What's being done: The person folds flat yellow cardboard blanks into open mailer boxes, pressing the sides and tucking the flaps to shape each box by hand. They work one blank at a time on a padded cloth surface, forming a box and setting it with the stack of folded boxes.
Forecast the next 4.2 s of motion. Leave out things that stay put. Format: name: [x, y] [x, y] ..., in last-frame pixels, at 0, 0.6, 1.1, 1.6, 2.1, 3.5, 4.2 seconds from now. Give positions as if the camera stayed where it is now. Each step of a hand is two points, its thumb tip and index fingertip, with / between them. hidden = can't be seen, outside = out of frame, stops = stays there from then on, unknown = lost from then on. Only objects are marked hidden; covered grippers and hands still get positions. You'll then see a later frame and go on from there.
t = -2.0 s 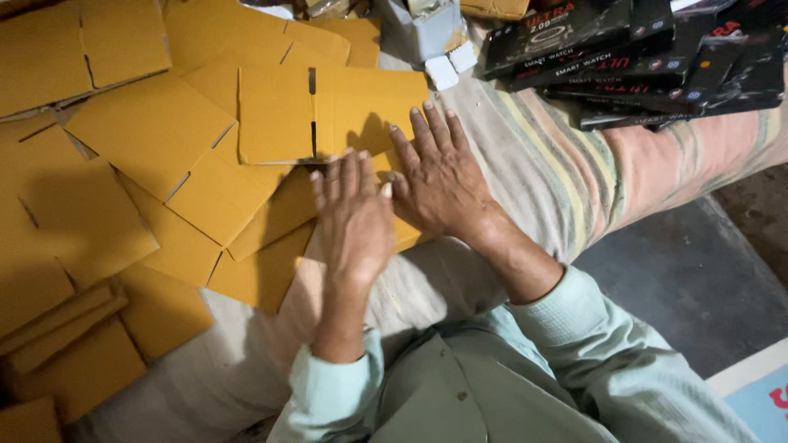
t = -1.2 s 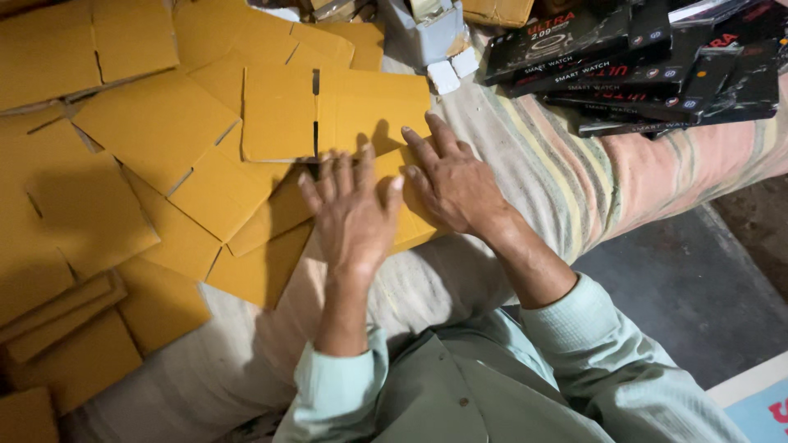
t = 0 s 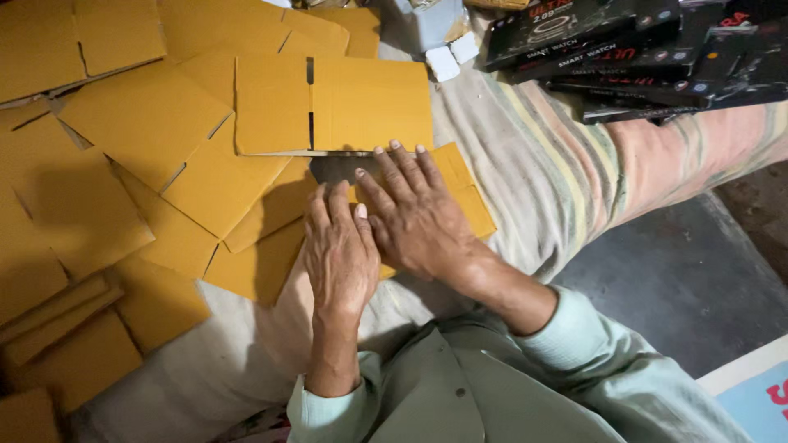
left hand: [363, 211]/[342, 183] [378, 203]/[361, 186] [376, 213]/[365, 185] [372, 207]/[362, 187] [396, 194]/[375, 190] [410, 185]/[387, 181] [409, 189]/[386, 181]
right hand: [371, 219]/[366, 172] [383, 207]/[380, 160] [379, 208]/[385, 186] [374, 216]/[373, 186] [418, 183]/[429, 159] [425, 189]/[432, 166] [422, 189]/[428, 179]

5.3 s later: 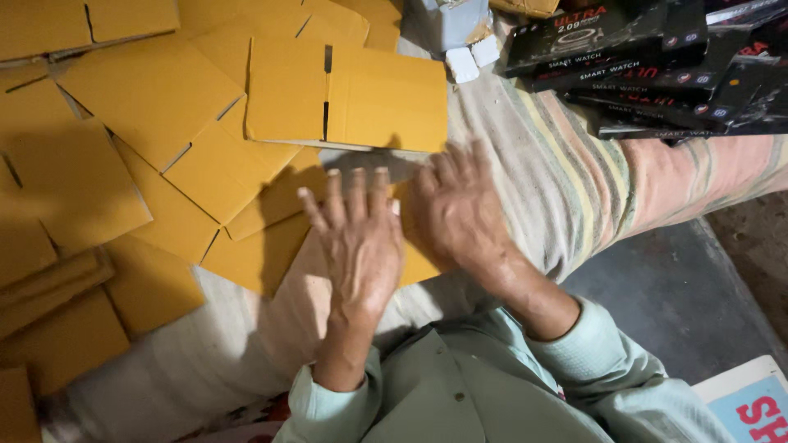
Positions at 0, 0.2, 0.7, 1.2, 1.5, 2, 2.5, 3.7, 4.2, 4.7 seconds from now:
left hand: [394, 209]/[378, 170] [396, 217]/[382, 175] [382, 202]/[372, 199] [393, 202]/[377, 200] [402, 203]/[377, 199] [398, 201]/[379, 199] [396, 204]/[383, 177] [410, 280]/[381, 208] [436, 283]/[383, 207] [352, 235]/[348, 208]
right hand: [415, 205]/[423, 168] [402, 212]/[400, 172] [429, 187]/[430, 169] [419, 196]/[422, 177] [433, 193]/[441, 162] [453, 177]/[452, 157] [436, 196]/[429, 161] [447, 241]/[424, 186] [441, 282]/[433, 195] [470, 199]/[485, 166]

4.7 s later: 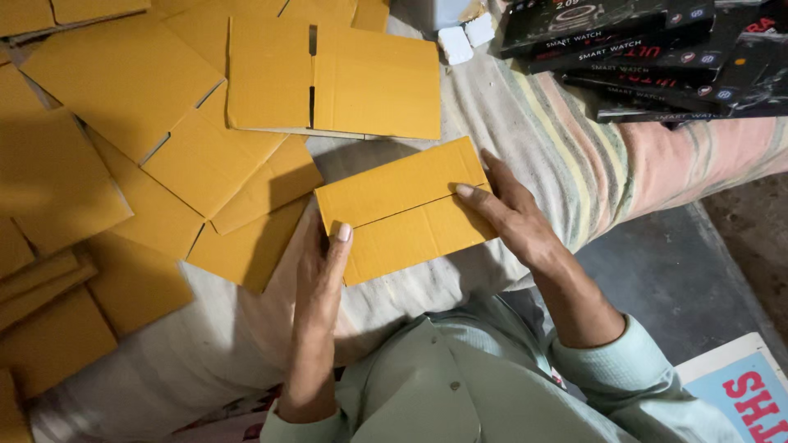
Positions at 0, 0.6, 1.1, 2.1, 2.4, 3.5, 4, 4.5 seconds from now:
yellow cardboard box: [406, 210] [382, 182] [389, 208] [410, 192] [400, 203] stops
left hand: [344, 226]/[339, 198] [360, 261]/[275, 196] [315, 225]/[294, 174] [352, 236]/[336, 187] [346, 219]/[341, 187] [322, 262]/[295, 181] [346, 247]/[329, 183] [366, 229]/[335, 180]
right hand: [464, 186]/[480, 152] [482, 193]/[458, 144] [480, 200]/[475, 152] [493, 176]/[480, 162] [449, 183]/[466, 161] [316, 237]/[319, 172] [378, 189]/[401, 154] [349, 195]/[386, 167]

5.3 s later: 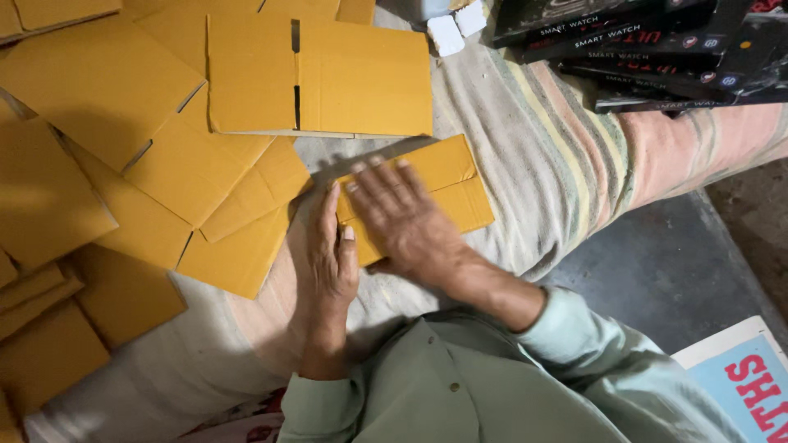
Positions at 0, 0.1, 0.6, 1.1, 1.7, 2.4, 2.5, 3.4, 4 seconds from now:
yellow cardboard box: [412, 201] [414, 201] [397, 202] [402, 197] [399, 199] [397, 200] [396, 200] [397, 202] [406, 199]
left hand: [347, 225]/[333, 185] [347, 226]/[335, 186] [406, 250]/[370, 194] [427, 245]/[412, 160] [452, 237]/[408, 163] [405, 247]/[356, 187] [401, 228]/[359, 179] [368, 178]/[344, 171] [377, 184]/[355, 160]
right hand: [373, 274]/[354, 184] [393, 268]/[374, 174] [438, 252]/[422, 154] [445, 246]/[438, 147] [453, 227]/[437, 145] [433, 253]/[433, 147] [432, 255]/[432, 148] [429, 255]/[433, 148] [429, 191]/[444, 134]

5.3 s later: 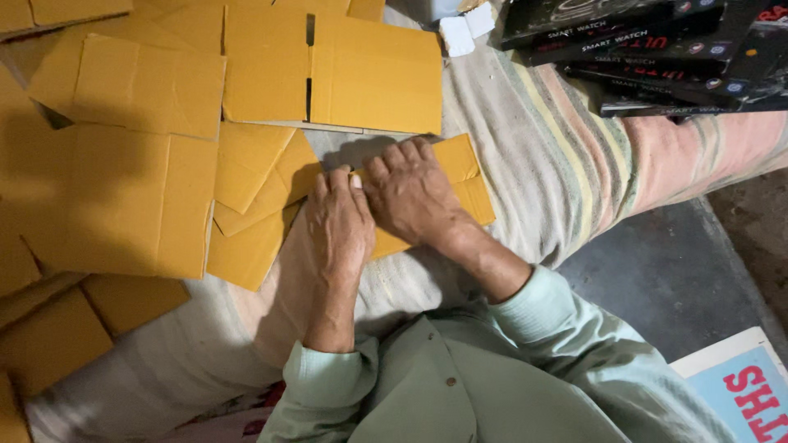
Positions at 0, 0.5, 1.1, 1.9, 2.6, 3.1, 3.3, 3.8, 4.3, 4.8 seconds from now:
left hand: [357, 180]/[346, 168] [369, 181]/[358, 170] [363, 178]/[358, 171] [388, 169]/[375, 166] [419, 226]/[384, 162] [407, 254]/[372, 179] [397, 257]/[355, 185] [394, 255]/[370, 192] [405, 250]/[381, 187] [377, 199]/[328, 166]
right hand: [363, 188]/[375, 168] [384, 178]/[406, 150] [395, 160]/[409, 145] [406, 159]/[415, 144] [402, 160]/[412, 130] [406, 257]/[397, 174] [447, 244]/[447, 150] [427, 241]/[422, 164] [420, 253]/[406, 170] [449, 182]/[462, 132]

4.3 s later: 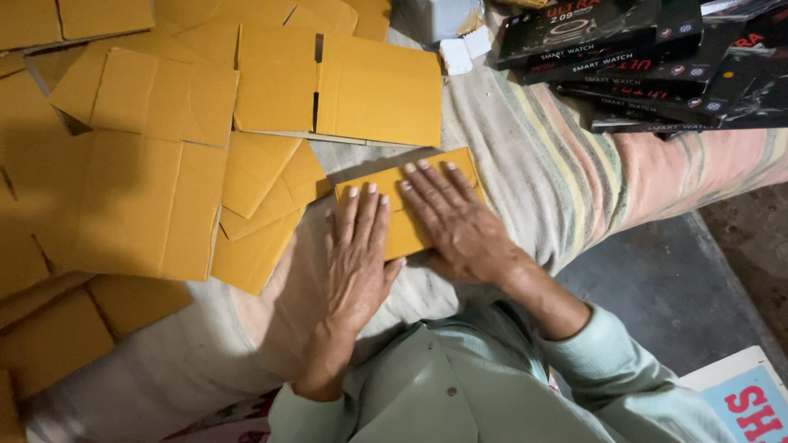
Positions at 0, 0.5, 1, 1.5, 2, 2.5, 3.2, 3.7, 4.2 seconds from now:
yellow cardboard box blank: [339, 85] [339, 85] [339, 85] [339, 85] [339, 85] [339, 85] [339, 85] [340, 88] [364, 114]
left hand: [404, 260]/[382, 197] [378, 208]/[331, 176] [360, 182]/[347, 168] [350, 186]/[348, 177] [371, 192]/[346, 182] [322, 201]/[340, 168] [349, 213]/[358, 196] [364, 204]/[376, 188] [331, 212]/[322, 183]
right hand: [419, 262]/[407, 182] [448, 193]/[460, 147] [394, 208]/[415, 149] [418, 180]/[431, 129] [420, 169]/[431, 132] [468, 206]/[483, 162] outside/[189, 419] [377, 140]/[383, 86] [469, 112]/[476, 104]

